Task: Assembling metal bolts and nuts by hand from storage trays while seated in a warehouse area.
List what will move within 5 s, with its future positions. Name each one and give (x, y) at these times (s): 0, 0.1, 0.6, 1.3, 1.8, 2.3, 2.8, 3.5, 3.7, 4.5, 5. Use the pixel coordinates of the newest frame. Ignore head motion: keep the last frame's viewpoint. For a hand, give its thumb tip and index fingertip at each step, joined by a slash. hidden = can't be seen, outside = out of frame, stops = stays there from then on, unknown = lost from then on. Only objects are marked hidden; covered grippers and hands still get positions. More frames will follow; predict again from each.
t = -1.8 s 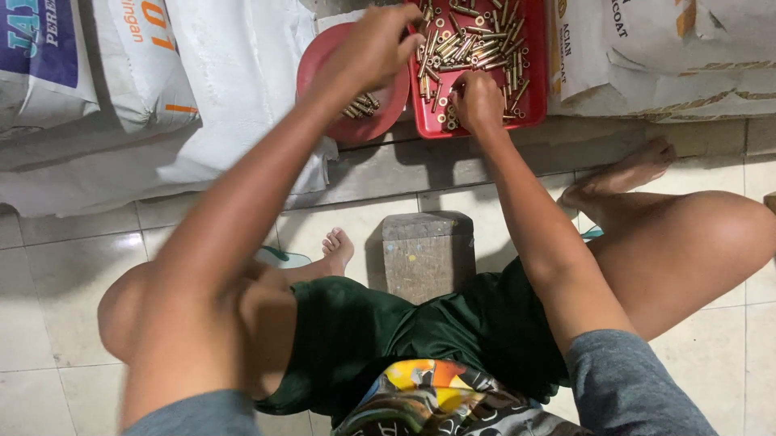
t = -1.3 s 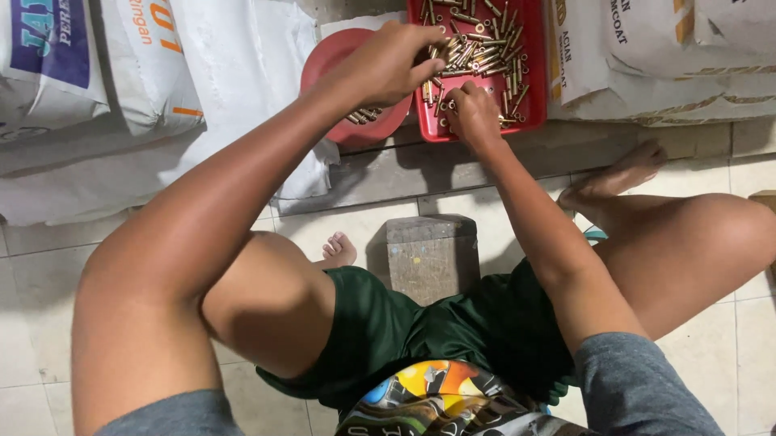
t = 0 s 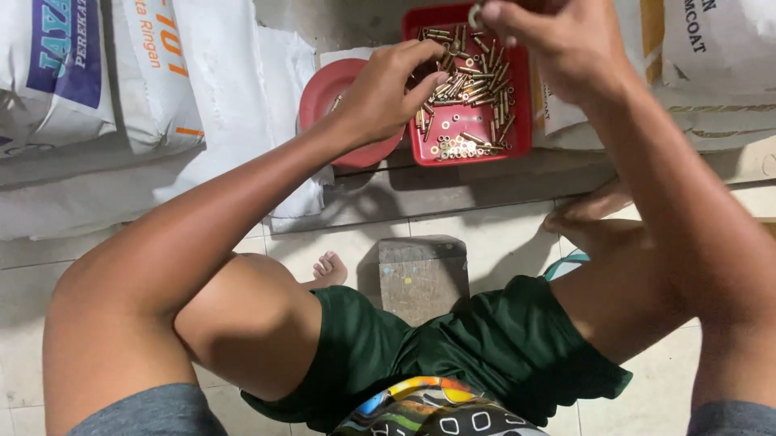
brass sleeve anchor bolt: (445, 62) (456, 67) (469, 76) (445, 69) (435, 117) (429, 67) (452, 72) (467, 77) (476, 74) (493, 53) (495, 51)
flat brass washer: (477, 17) (487, 40) (481, 67) (449, 66) (444, 116) (453, 97) (467, 66) (481, 73) (488, 66) (515, 30) (518, 28)
small brass hex nut: hidden hidden hidden hidden hidden (479, 19) (475, 63) (489, 69) (494, 64) (515, 24) (519, 23)
left hand: (446, 74)/(447, 57) (452, 81)/(459, 61) (457, 92)/(471, 72) (439, 86)/(437, 79) (425, 128)/(430, 123) (424, 80)/(425, 78) (432, 86)/(444, 79) (451, 85)/(454, 93) (458, 84)/(482, 84) (472, 80)/(485, 59) (477, 76)/(494, 55)
right hand: (485, 7)/(512, 33) (492, 34)/(494, 28) (488, 58)/(493, 54) (476, 61)/(470, 67) (454, 120)/(456, 115) (476, 27)/(482, 23) (472, 68)/(473, 48) (493, 55)/(486, 49) (490, 78)/(492, 48) (519, 25)/(508, 24) (532, 20)/(517, 18)

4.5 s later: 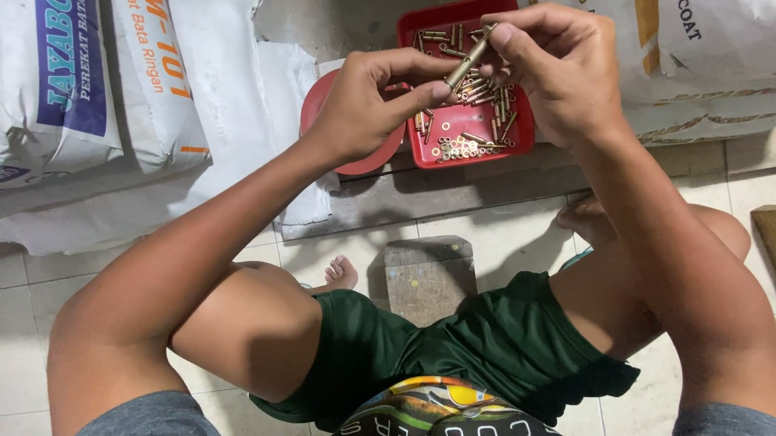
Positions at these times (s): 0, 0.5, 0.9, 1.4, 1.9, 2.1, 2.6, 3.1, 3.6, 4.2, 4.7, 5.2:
brass sleeve anchor bolt: (469, 59) (471, 57) (455, 37) (449, 45) (454, 48) (454, 46) (454, 48) (451, 50) (452, 51) (440, 55) (434, 55) (438, 61)
flat brass washer: (486, 36) (489, 34) (481, 32) (476, 45) (480, 47) (479, 47) (478, 48) (476, 50) (475, 50) (465, 54) (457, 54) (461, 60)
small brass hex nut: (491, 29) (496, 27) (488, 31) (483, 44) (486, 46) (485, 46) (484, 48) (482, 49) (480, 50) (470, 53) (463, 54) (462, 57)
left hand: (448, 89)/(460, 67) (451, 85)/(468, 62) (433, 53)/(444, 28) (422, 50)/(438, 37) (426, 54)/(442, 39) (426, 52)/(441, 38) (425, 52)/(441, 40) (424, 55)/(439, 40) (422, 54)/(438, 44) (413, 59)/(427, 48) (406, 58)/(421, 48) (416, 64)/(428, 54)
right hand: (494, 30)/(485, 29) (508, 24)/(495, 22) (491, 29)/(488, 26) (480, 48)/(479, 30) (490, 31)/(485, 67) (480, 65)/(482, 23) (501, 18)/(489, 66) (474, 69)/(478, 27) (477, 55)/(475, 20) (483, 29)/(485, 73) (457, 75)/(458, 35) (467, 41)/(476, 83)

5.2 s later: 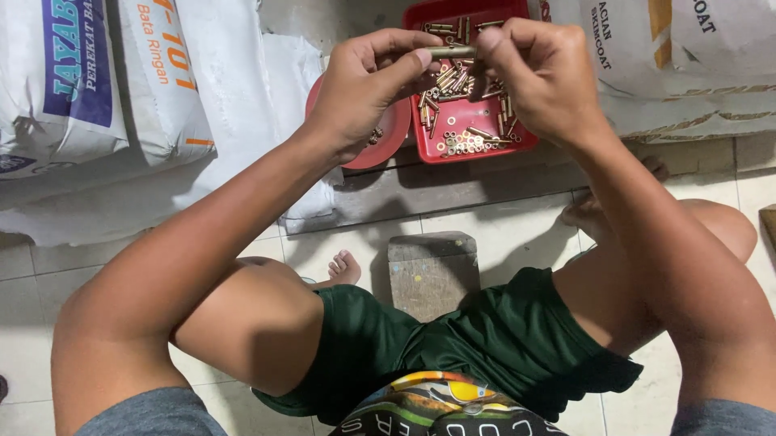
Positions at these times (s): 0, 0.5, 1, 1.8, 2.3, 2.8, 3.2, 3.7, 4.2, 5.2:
brass sleeve anchor bolt: hidden hidden hidden hidden (479, 131) (473, 130) (484, 111) (475, 106) (472, 78) (474, 88)
left hand: (428, 55)/(440, 44) (421, 53)/(436, 43) (418, 54)/(431, 47) (368, 77)/(350, 38) (469, 136)/(473, 117) (461, 150)/(463, 136) (455, 134)/(461, 116) (470, 97)/(469, 89) (456, 66)/(461, 55) (457, 92)/(455, 83)
right hand: (481, 31)/(488, 75) (482, 40)/(475, 33) (465, 59)/(468, 42) (407, 100)/(408, 80) (485, 140)/(486, 126) (481, 136)/(480, 128) (491, 117)/(488, 111) (482, 109)/(484, 111) (484, 87)/(484, 75) (490, 88)/(492, 75)

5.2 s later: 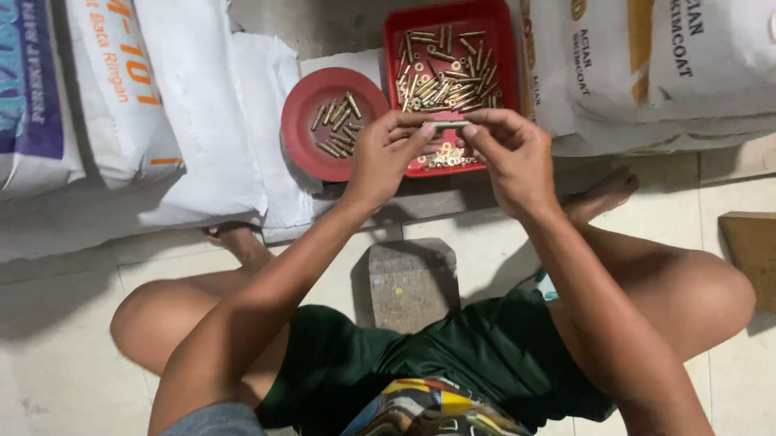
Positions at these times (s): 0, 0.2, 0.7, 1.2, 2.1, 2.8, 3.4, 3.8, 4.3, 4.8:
brass sleeve anchor bolt: (449, 125) (447, 135) (431, 156) (415, 161) (373, 160) (401, 144) (412, 151) (406, 153) (412, 140) (403, 152)
flat brass washer: hidden hidden hidden hidden hidden (429, 116) (424, 145) (414, 147) (425, 134) (408, 149)
left hand: (431, 129)/(430, 118) (431, 153)/(434, 141) (427, 169)/(431, 154) (416, 172)/(416, 166) (381, 163)/(385, 158) (396, 158)/(399, 144) (404, 164)/(412, 154) (398, 165)/(406, 155) (399, 149)/(406, 137) (412, 159)/(412, 139)
right hand: (465, 127)/(467, 112) (460, 126)/(460, 116) (441, 149)/(444, 139) (419, 155)/(418, 148) (430, 139)/(433, 130) (429, 126)/(428, 118) (432, 142)/(427, 131) (415, 150)/(412, 137) (427, 136)/(428, 128) (415, 151)/(413, 144)

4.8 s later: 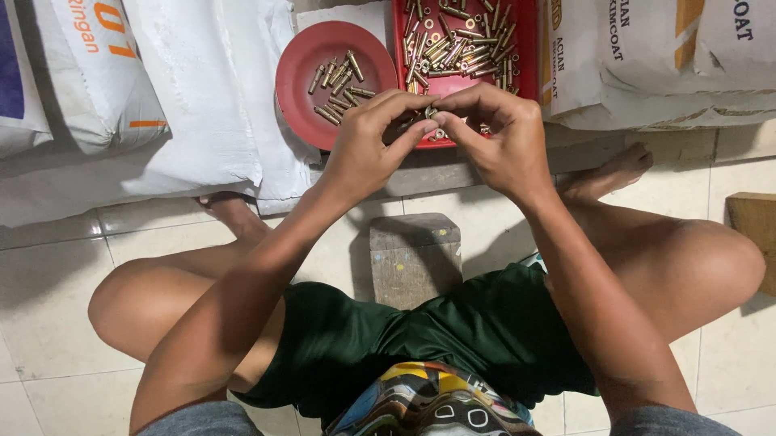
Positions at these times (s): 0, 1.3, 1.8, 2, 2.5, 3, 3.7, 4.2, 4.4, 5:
brass sleeve anchor bolt: (424, 115) (426, 91) (417, 99) (415, 96) (432, 95) (443, 104) (444, 104) (443, 106) (450, 99) (434, 85)
flat brass washer: (430, 113) (432, 84) (424, 95) (422, 92) (441, 92) (452, 100) (455, 101) (454, 102) (460, 94) hidden
small brass hex nut: hidden hidden hidden hidden (484, 78) (462, 98) (462, 100) (459, 101) (466, 93) (461, 79)
left hand: (435, 124)/(436, 100) (420, 110)/(430, 88) (398, 115)/(417, 97) (395, 112)/(414, 93) (419, 113)/(427, 88) (431, 120)/(441, 95) (429, 124)/(443, 93) (429, 119)/(448, 101) (434, 120)/(445, 97) (416, 95)/(413, 46)
right hand: (438, 114)/(436, 107) (444, 89)/(444, 85) (435, 118)/(441, 110) (438, 113)/(446, 107) (489, 87)/(492, 76) (467, 101)/(473, 94) (463, 103)/(471, 100) (450, 112)/(448, 88) (455, 103)/(451, 82) (463, 83)/(459, 63)

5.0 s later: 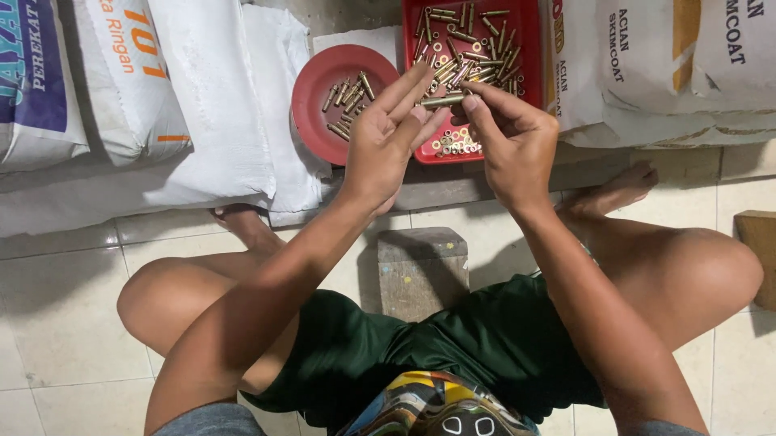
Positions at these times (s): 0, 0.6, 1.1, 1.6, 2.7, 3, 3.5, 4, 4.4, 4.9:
brass sleeve anchor bolt: (443, 102) (453, 107) (464, 104) (474, 103) (475, 109) (478, 111) stops
flat brass washer: hidden hidden (481, 93) hidden (493, 102) (498, 103) stops
small brass hex nut: (468, 97) (469, 95) (487, 89) (514, 82) (499, 97) (504, 97) (499, 107) stops
left hand: (426, 111)/(423, 66) (440, 121)/(448, 93) (447, 118)/(461, 91) (453, 118)/(468, 95) (454, 122)/(471, 97) stops
right hand: (469, 100)/(466, 82) (468, 98)/(471, 76) (487, 101)/(485, 75) (509, 90)/(516, 67) (499, 101)/(504, 79) (514, 98)/(512, 65) (498, 108)/(497, 97) (498, 106)/(503, 104) (496, 110)/(500, 94) (508, 112)/(505, 96)

